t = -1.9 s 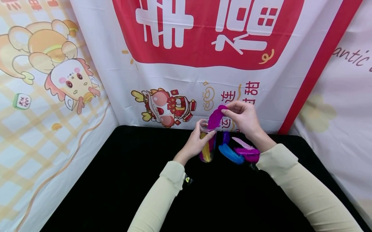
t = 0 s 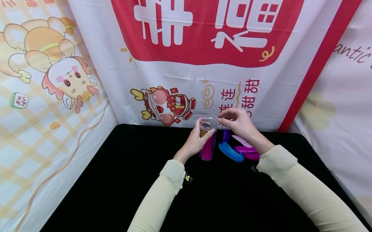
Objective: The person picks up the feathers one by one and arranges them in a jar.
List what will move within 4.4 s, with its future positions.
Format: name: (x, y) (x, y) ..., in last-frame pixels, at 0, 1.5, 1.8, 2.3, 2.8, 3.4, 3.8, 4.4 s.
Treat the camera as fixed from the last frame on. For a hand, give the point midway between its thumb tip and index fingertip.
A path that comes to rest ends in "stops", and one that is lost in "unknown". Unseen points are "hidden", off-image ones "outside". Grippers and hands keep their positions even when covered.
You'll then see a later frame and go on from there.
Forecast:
right hand: (215, 119) (237, 125) (244, 129) (256, 137) (261, 143) (264, 146) (264, 148) (265, 150)

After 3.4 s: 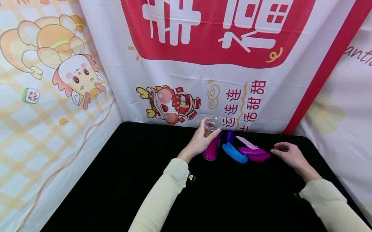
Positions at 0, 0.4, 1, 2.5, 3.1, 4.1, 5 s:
fluffy magenta feather: (259, 157) (259, 157) (259, 157) (259, 153) (259, 149) (257, 141) (255, 138)
right hand: (269, 148) (269, 150) (270, 152) (263, 147) (262, 142) (260, 133) (259, 127)

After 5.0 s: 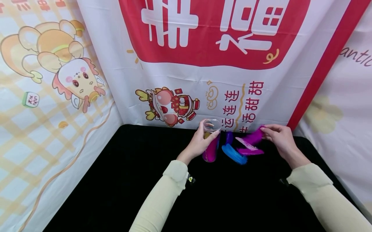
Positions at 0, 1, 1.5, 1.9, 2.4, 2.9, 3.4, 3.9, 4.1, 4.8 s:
fluffy magenta feather: (253, 138) (245, 129) (239, 127) (237, 124) (232, 121) (226, 115) (221, 114) (216, 121) (214, 123) (210, 126)
right hand: (257, 127) (248, 118) (243, 115) (241, 113) (237, 110) (230, 106) (226, 105) (218, 112) (215, 114) (209, 117)

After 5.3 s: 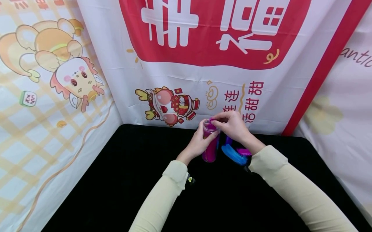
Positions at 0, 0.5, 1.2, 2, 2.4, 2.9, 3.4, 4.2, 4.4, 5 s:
right hand: (208, 121) (207, 122) (214, 120) (218, 121) (221, 121) (223, 122) (227, 124) (234, 128) (235, 129) (240, 131)

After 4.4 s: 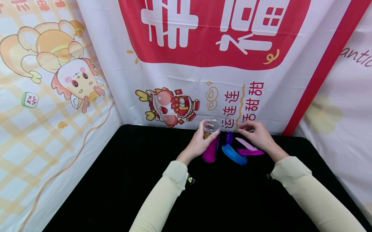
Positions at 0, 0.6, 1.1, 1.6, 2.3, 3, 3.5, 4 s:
right hand: (236, 129) (240, 131) (242, 132) (244, 134) (246, 138) (246, 139) stops

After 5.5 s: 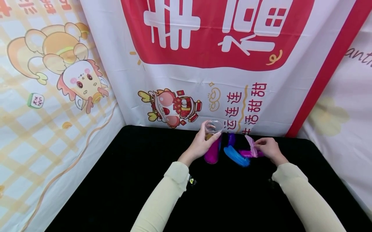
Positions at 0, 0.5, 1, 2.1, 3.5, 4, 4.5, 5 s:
light pink feather: (252, 145) (255, 142) (256, 142) (255, 138) (254, 132) (253, 130) (251, 128) (249, 128)
right hand: (251, 145) (254, 143) (255, 142) (254, 138) (253, 132) (253, 130) (250, 129) (249, 127)

